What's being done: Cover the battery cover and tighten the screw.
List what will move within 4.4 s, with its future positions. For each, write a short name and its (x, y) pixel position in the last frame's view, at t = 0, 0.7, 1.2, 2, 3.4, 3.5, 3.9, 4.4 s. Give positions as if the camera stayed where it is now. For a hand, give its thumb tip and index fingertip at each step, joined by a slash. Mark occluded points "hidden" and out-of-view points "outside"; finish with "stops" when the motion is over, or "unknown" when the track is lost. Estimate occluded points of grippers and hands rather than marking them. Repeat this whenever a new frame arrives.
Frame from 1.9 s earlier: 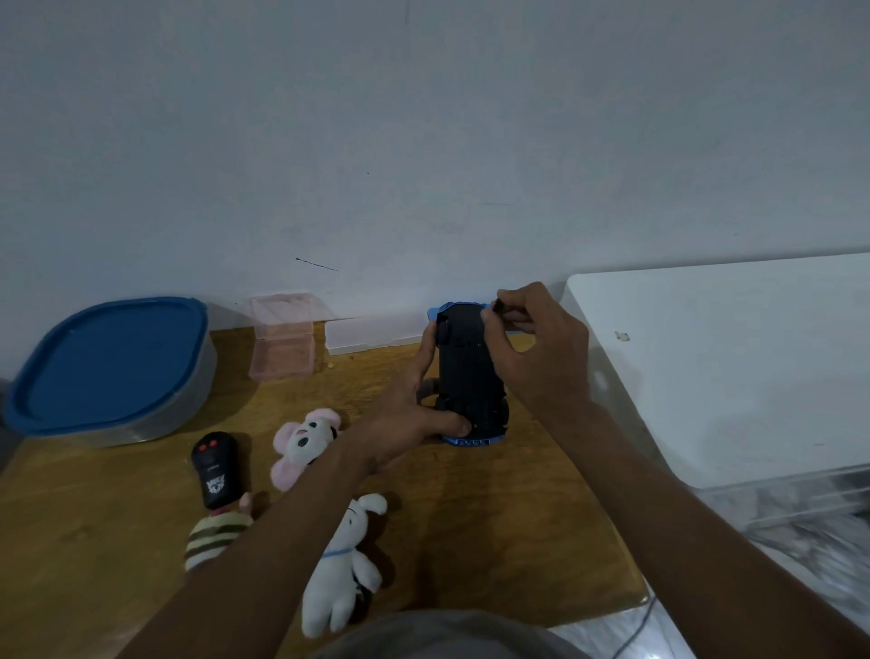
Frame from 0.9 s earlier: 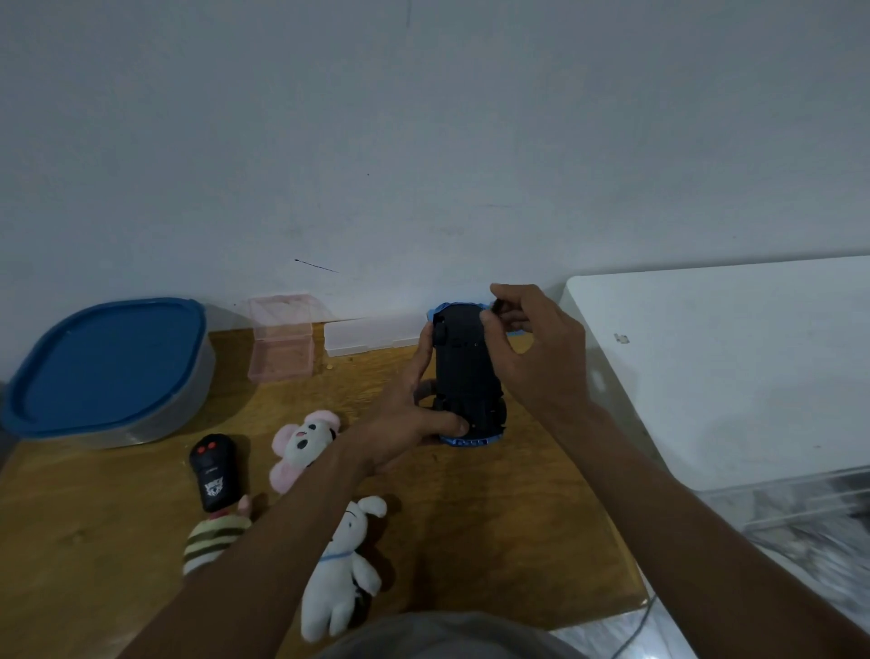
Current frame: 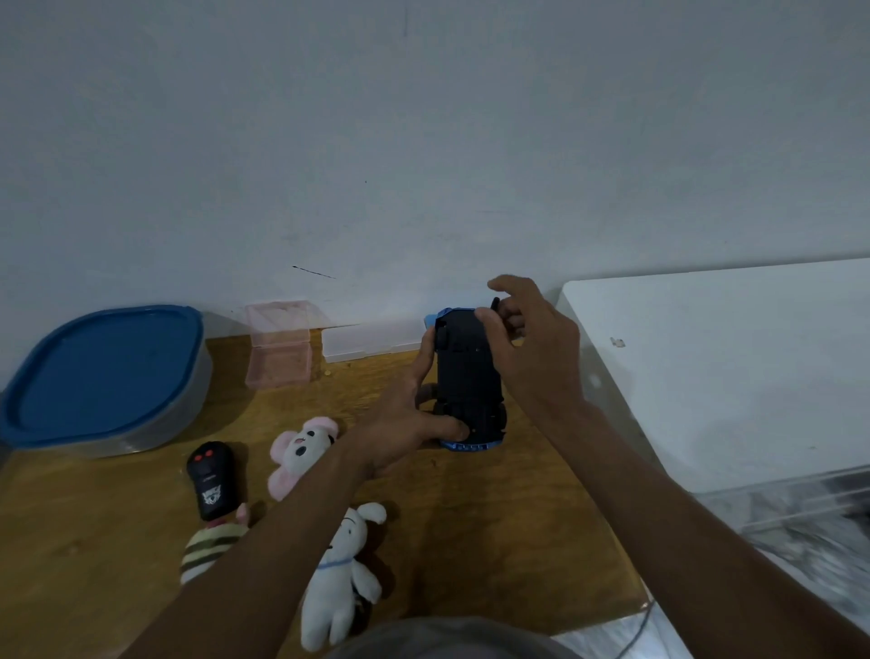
blue toy car: (469, 379) (472, 384) (471, 389) (481, 456) (503, 496) (504, 496) (494, 496) (475, 490)
small black screwdriver: (495, 304) (498, 315) (500, 321) (555, 484) (582, 541) stops
left hand: (464, 433)/(437, 325) (466, 439)/(442, 331) (467, 444)/(442, 336) (488, 520)/(450, 410) (532, 556)/(476, 449) (532, 556)/(476, 450) (527, 561)/(492, 484) (513, 553)/(492, 486)
right hand: (487, 305)/(494, 286) (490, 315)/(496, 298) (485, 317)/(497, 309) (534, 446)/(543, 439) (563, 513)/(561, 500) (561, 514)/(561, 501) (563, 515)/(560, 502) (557, 493)/(564, 487)

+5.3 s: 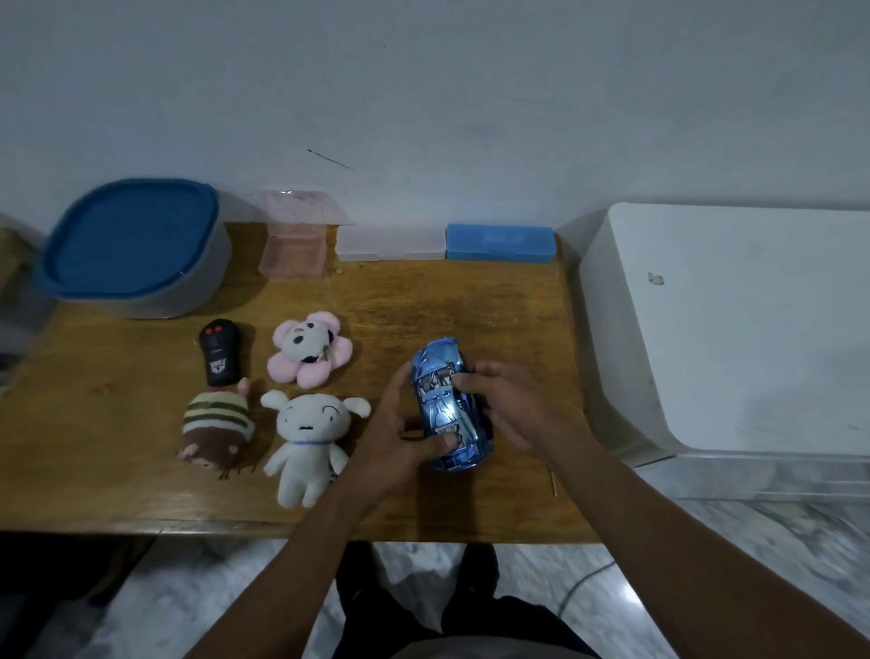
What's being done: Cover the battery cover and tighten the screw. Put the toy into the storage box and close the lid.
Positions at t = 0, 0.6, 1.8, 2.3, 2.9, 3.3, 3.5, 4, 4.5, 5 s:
small black screwdriver: (552, 478) hidden (441, 305) (296, 220) (272, 252) (272, 254) (281, 250) stops
left hand: (457, 443)/(427, 362) (439, 438)/(420, 365) (327, 322)/(307, 290) (264, 265)/(256, 241) (295, 269)/(257, 250) (299, 271)/(262, 254) (293, 274)/(267, 251) (284, 273)/(268, 243) (276, 270)/(271, 249) (272, 263)/(269, 246)
right hand: (451, 382)/(451, 376) (460, 391)/(462, 390) (439, 310)/(443, 314) (309, 229)/(301, 213) (272, 254)/(272, 253) (279, 249)/(275, 251) (317, 224)/(321, 217) (315, 220)/(317, 206) (303, 266)/(294, 260) (313, 264)/(304, 258)

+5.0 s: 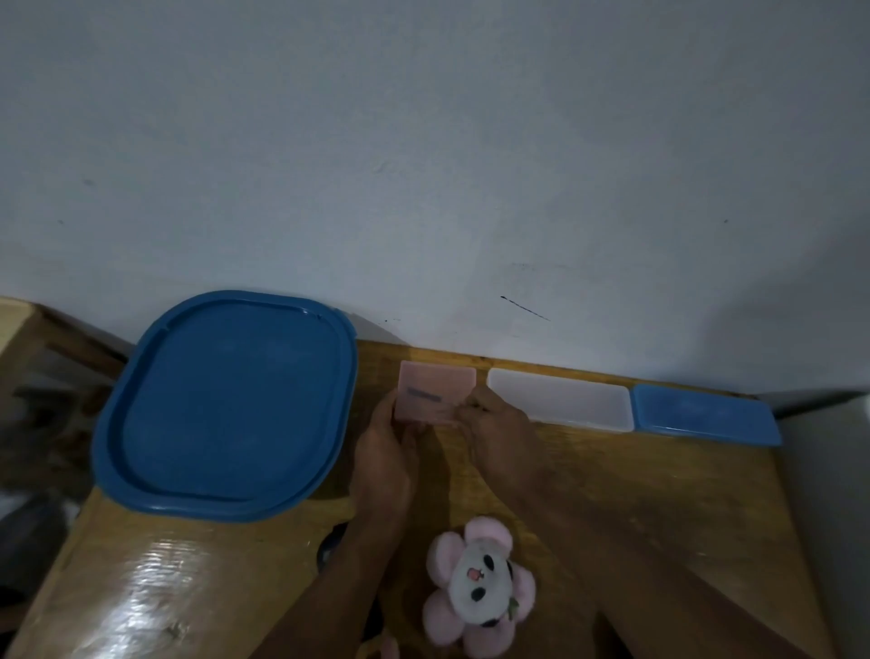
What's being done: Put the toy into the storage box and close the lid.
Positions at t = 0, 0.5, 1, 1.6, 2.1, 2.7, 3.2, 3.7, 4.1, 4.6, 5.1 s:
blue storage box lid: (226, 405) (226, 405) (226, 405) (225, 410) (261, 397) (246, 397) (196, 470) outside outside outside outside
left hand: (411, 420)/(403, 388) (415, 406)/(403, 387) (371, 554)/(342, 493) (134, 465)/(97, 395) (192, 434)/(139, 330) (186, 432)/(118, 329) (65, 504)/(4, 380) outside outside outside outside/(19, 639)
right hand: (464, 425)/(449, 410) (468, 430)/(453, 411) (467, 523)/(473, 469) (310, 430)/(341, 409) (283, 389)/(342, 329) (281, 375)/(324, 295) (261, 394)/(306, 325) outside/(244, 651) outside outside outside

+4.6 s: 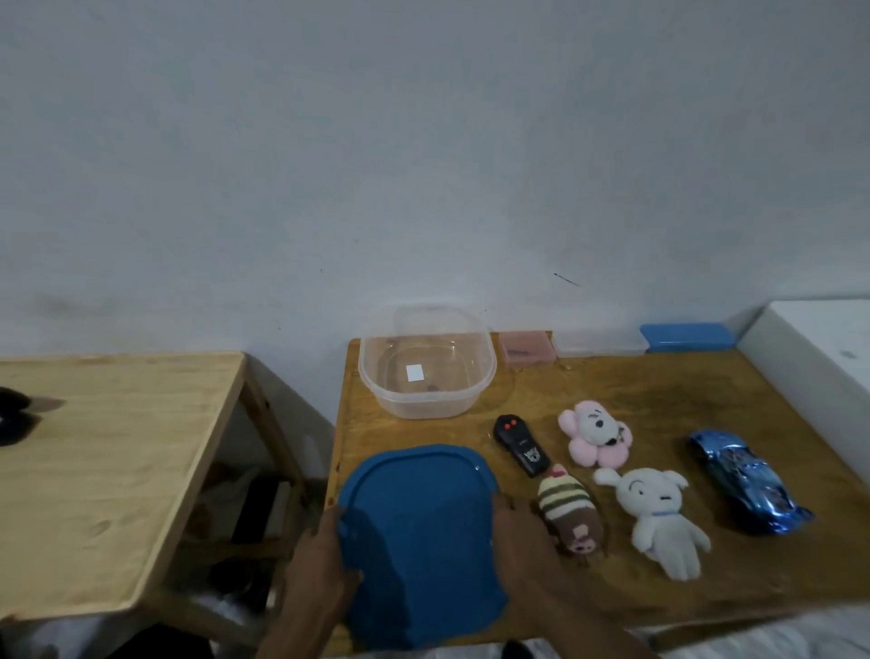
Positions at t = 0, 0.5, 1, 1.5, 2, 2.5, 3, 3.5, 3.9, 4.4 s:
blue storage box lid: (420, 545) (424, 521) stops
black remote control: (521, 444) (521, 444) (534, 449) (516, 443) (517, 444) (538, 404) (417, 341) (392, 348) (401, 345) (406, 348)
pink flower plush: (595, 433) (595, 433) (587, 433) (579, 438) (578, 440) (579, 414) (464, 336) (435, 356) (436, 357) (449, 345)
left hand: (363, 573)/(346, 506) (392, 496)/(375, 454) (546, 446)/(525, 403) (561, 468)/(516, 414) (548, 472)/(520, 406) (558, 438)/(547, 369) (425, 366)/(424, 305) (408, 371)/(410, 335) (410, 367)/(414, 328) (465, 365)/(453, 337)
right hand: (487, 519)/(489, 502) (495, 480)/(498, 459) (593, 420)/(590, 395) (594, 450)/(572, 407) (591, 450)/(570, 410) (587, 423)/(575, 389) (474, 337)/(458, 310) (437, 363)/(431, 334) (439, 365)/(434, 331) (503, 349)/(504, 333)

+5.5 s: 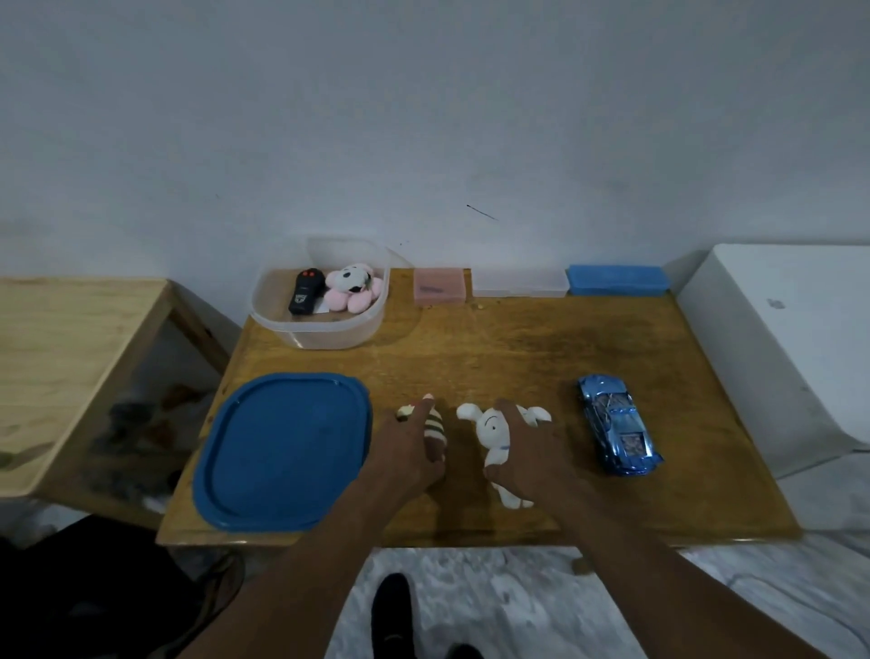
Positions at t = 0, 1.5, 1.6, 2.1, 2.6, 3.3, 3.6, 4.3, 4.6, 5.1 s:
blue storage box lid: (284, 450) (284, 450) (284, 450) (284, 450) (310, 449) (274, 401) (293, 349) (341, 308) stops
striped brown plush: (428, 431) (313, 307) (313, 307) (289, 301) (289, 301) (289, 301) hidden hidden hidden hidden
white dog plush: (502, 448) (322, 294) (321, 293) (282, 285) (282, 285) (282, 285) (282, 285) hidden hidden hidden
left hand: (445, 455)/(429, 392) (305, 313)/(310, 285) (307, 311)/(311, 283) (270, 327)/(277, 295) (226, 464)/(222, 415) (153, 424)/(152, 376) (175, 358)/(181, 325) (255, 296)/(263, 293) (256, 284)/(267, 277) (259, 296)/(262, 283)
right hand: (485, 461)/(492, 405) (333, 316)/(338, 289) (334, 317)/(338, 287) (321, 314)/(334, 291) (333, 447)/(356, 432) (304, 393)/(310, 388) (330, 343)/(326, 347) (383, 284)/(378, 288) (384, 284)/(383, 289) (382, 287)/(388, 285)

